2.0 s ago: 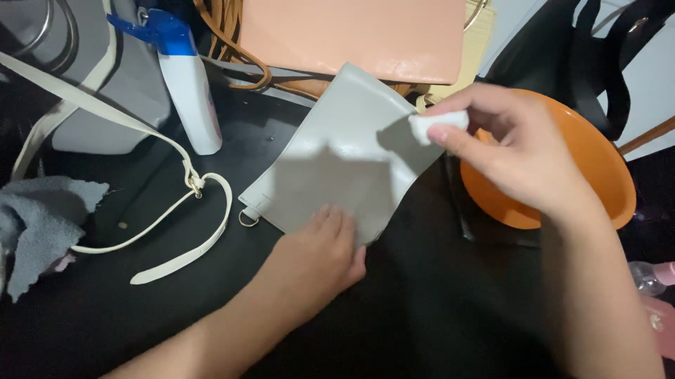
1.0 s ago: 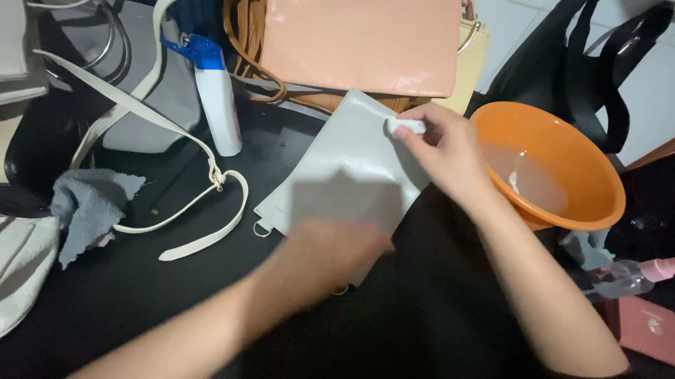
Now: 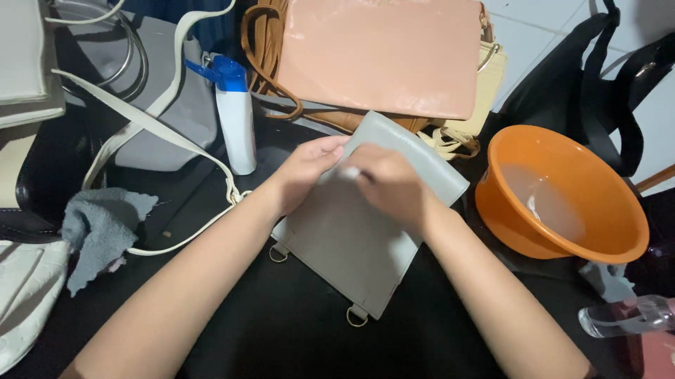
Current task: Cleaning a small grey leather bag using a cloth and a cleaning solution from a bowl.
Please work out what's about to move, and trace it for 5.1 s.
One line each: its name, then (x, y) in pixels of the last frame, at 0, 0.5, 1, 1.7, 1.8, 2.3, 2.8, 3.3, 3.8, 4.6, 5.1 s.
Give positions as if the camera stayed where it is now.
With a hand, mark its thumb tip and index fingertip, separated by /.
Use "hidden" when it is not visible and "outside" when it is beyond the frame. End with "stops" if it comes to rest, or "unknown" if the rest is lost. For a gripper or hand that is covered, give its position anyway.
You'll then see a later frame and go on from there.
small white cloth: (350, 173) (376, 135) (324, 203) (329, 187) (315, 199) (291, 224) (394, 126) (330, 222) (399, 145) (398, 148) (318, 328)
right hand: (347, 175)/(340, 173) (376, 142)/(372, 133) (328, 205)/(326, 202) (330, 187)/(325, 186) (316, 203)/(310, 199) (291, 230)/(285, 233) (393, 138)/(387, 127) (335, 226)/(328, 224) (404, 160)/(394, 145) (402, 160)/(395, 149) (328, 318)/(313, 322)

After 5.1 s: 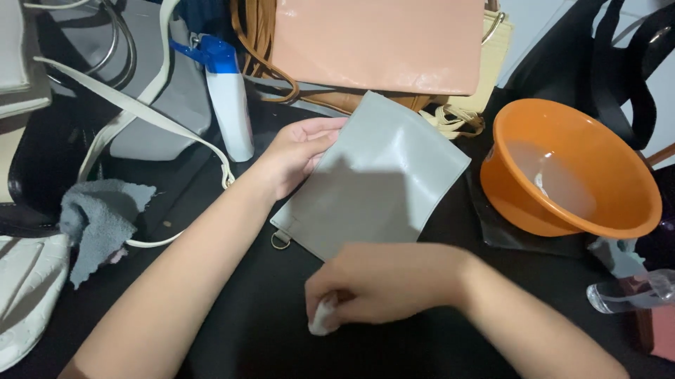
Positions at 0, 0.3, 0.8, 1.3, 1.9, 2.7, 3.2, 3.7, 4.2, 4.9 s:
small white cloth: (322, 316) (428, 128) (360, 312) (382, 195) (451, 151) (435, 181) (406, 259) (383, 325) (554, 248) (579, 217)
left hand: (339, 135)/(348, 122) (341, 134)/(348, 120) (339, 136)/(346, 122) (339, 135)/(345, 122) (338, 135)/(348, 123) (340, 135)/(346, 122) (340, 135)/(349, 126) (342, 147)/(367, 114) (439, 263)/(394, 177) (371, 206)/(366, 210)
right hand: (331, 305)/(316, 310) (425, 142)/(421, 130) (371, 307)/(359, 306) (383, 204)/(378, 195) (451, 159)/(453, 166) (438, 188)/(432, 182) (432, 260)/(407, 273) (405, 314)/(404, 315) (557, 271)/(549, 258) (575, 222)/(596, 233)

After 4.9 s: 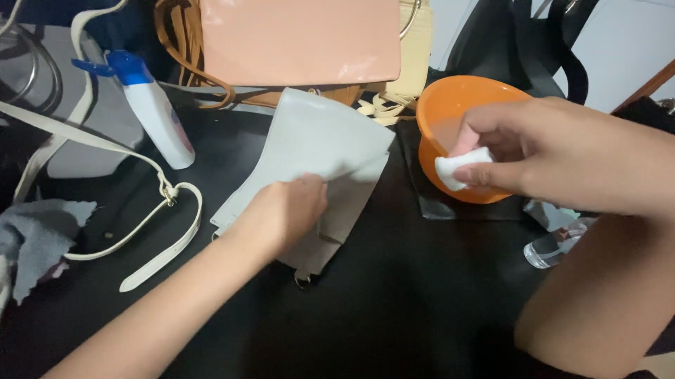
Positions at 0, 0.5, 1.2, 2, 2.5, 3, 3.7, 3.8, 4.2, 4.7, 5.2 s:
small grey leather bag: (311, 179) (292, 175) (299, 177) (295, 177) (297, 173) (297, 173) (296, 172) (297, 173) (315, 176) (289, 161) (291, 162)
small white cloth: (460, 168) (357, 163) (373, 178) (372, 175) (331, 173) (355, 154) (322, 191) (369, 148) (373, 104) (334, 90) (330, 72)
left hand: (312, 191)/(310, 196) (269, 181)/(256, 205) (303, 201)/(292, 204) (303, 196)/(292, 202) (287, 183)/(285, 199) (290, 184)/(283, 206) (293, 186)/(290, 202) (292, 188)/(289, 207) (269, 162)/(268, 196) (243, 143)/(240, 178) (245, 145)/(246, 184)
right hand: (457, 173)/(475, 180) (352, 166)/(366, 172) (377, 184)/(373, 179) (379, 179)/(380, 179) (334, 176)/(333, 184) (362, 163)/(366, 167) (337, 200)/(327, 193) (371, 160)/(365, 147) (374, 114)/(371, 103) (352, 93)/(345, 93) (334, 80)/(349, 86)

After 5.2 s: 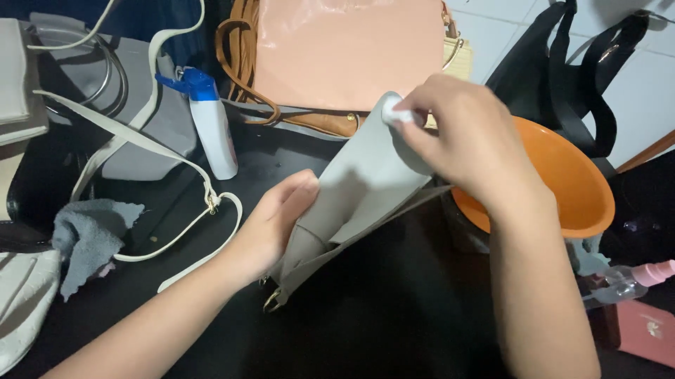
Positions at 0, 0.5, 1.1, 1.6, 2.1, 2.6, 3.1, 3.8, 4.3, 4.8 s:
small grey leather bag: (353, 195) (352, 201) (351, 203) (352, 196) (360, 200) (356, 199) (361, 190) (389, 206) (405, 210) (401, 213)
small white cloth: (398, 114) (386, 122) (378, 118) (329, 171) (318, 204) (398, 179) (351, 197) (426, 127) (432, 110) (445, 105)
left hand: (314, 176)/(305, 211) (319, 184)/(308, 214) (319, 189)/(304, 217) (312, 205)/(318, 205) (306, 247)/(317, 250) (290, 213)/(321, 217) (307, 202)/(340, 198) (392, 134)/(376, 105) (411, 95)/(386, 118) (388, 83)/(345, 99)
right hand: (401, 122)/(413, 128) (388, 137)/(397, 145) (382, 133)/(395, 147) (336, 178)/(353, 193) (321, 216)/(335, 225) (457, 171)/(440, 188) (375, 194)/(361, 200) (436, 130)/(432, 131) (444, 107)/(435, 110) (452, 115)/(452, 116)

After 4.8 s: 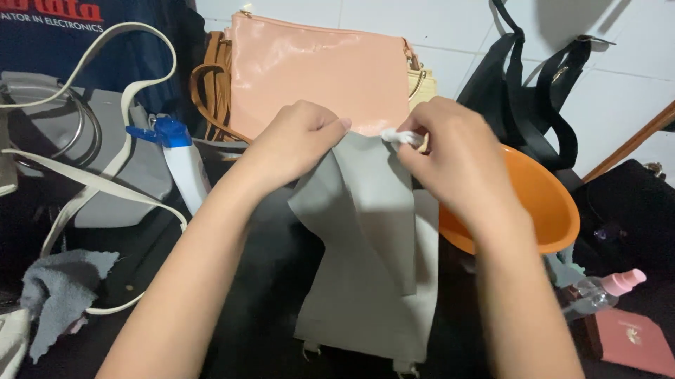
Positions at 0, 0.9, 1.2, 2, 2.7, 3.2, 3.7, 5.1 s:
small grey leather bag: (369, 242) (371, 247) (372, 248) (369, 252) (369, 245) (377, 251) (376, 252) (380, 263)
small white cloth: (401, 137) (371, 183) (375, 163) (358, 154) (377, 165) (376, 160) (347, 152) (377, 238)
left hand: (346, 120)/(306, 138) (340, 139)/(293, 157) (339, 141)/(299, 166) (330, 140)/(311, 168) (317, 135)/(324, 162) (323, 145)/(312, 164) (339, 132)/(336, 162) (336, 152)/(320, 185)
right hand: (408, 146)/(409, 147) (373, 188)/(362, 186) (393, 166)/(369, 166) (349, 157)/(349, 160) (378, 171)/(374, 173) (375, 161)/(371, 168) (343, 153)/(339, 154) (380, 225)/(377, 252)

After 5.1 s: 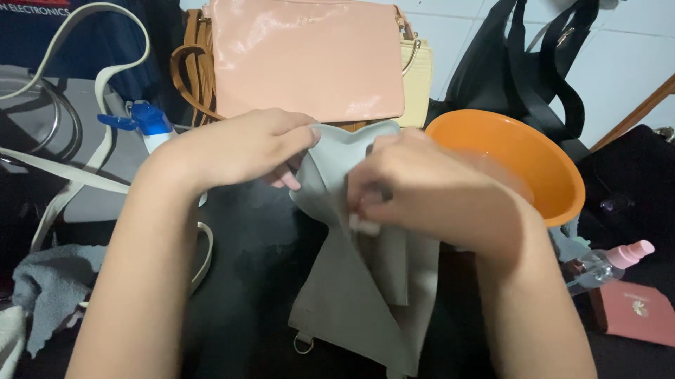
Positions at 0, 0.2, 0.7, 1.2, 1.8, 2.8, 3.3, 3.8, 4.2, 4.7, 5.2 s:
small grey leather bag: (369, 244) (368, 244) (359, 243) (371, 245) (364, 242) (347, 144) (322, 181) (300, 195) (305, 180) (307, 154) (321, 191)
small white cloth: (365, 219) (356, 145) (381, 260) (385, 178) (411, 244) (446, 62) (366, 116) (289, 130) (316, 102) (321, 140) (347, 146)
left hand: (317, 130)/(303, 166) (317, 130)/(310, 163) (316, 133)/(301, 170) (321, 141)/(312, 175) (304, 140)/(317, 161) (269, 67)/(279, 52) (304, 89)/(323, 92) (303, 102)/(303, 116) (292, 81)/(291, 101) (260, 36)/(265, 77) (309, 59)/(304, 104)
right hand: (368, 205)/(365, 234) (368, 139)/(370, 145) (384, 269)/(387, 283) (417, 162)/(409, 178) (413, 240)/(410, 248) (459, 57)/(457, 35) (373, 115)/(367, 98) (304, 140)/(297, 132) (326, 116)/(322, 104) (339, 151)/(322, 146) (385, 147)/(358, 158)

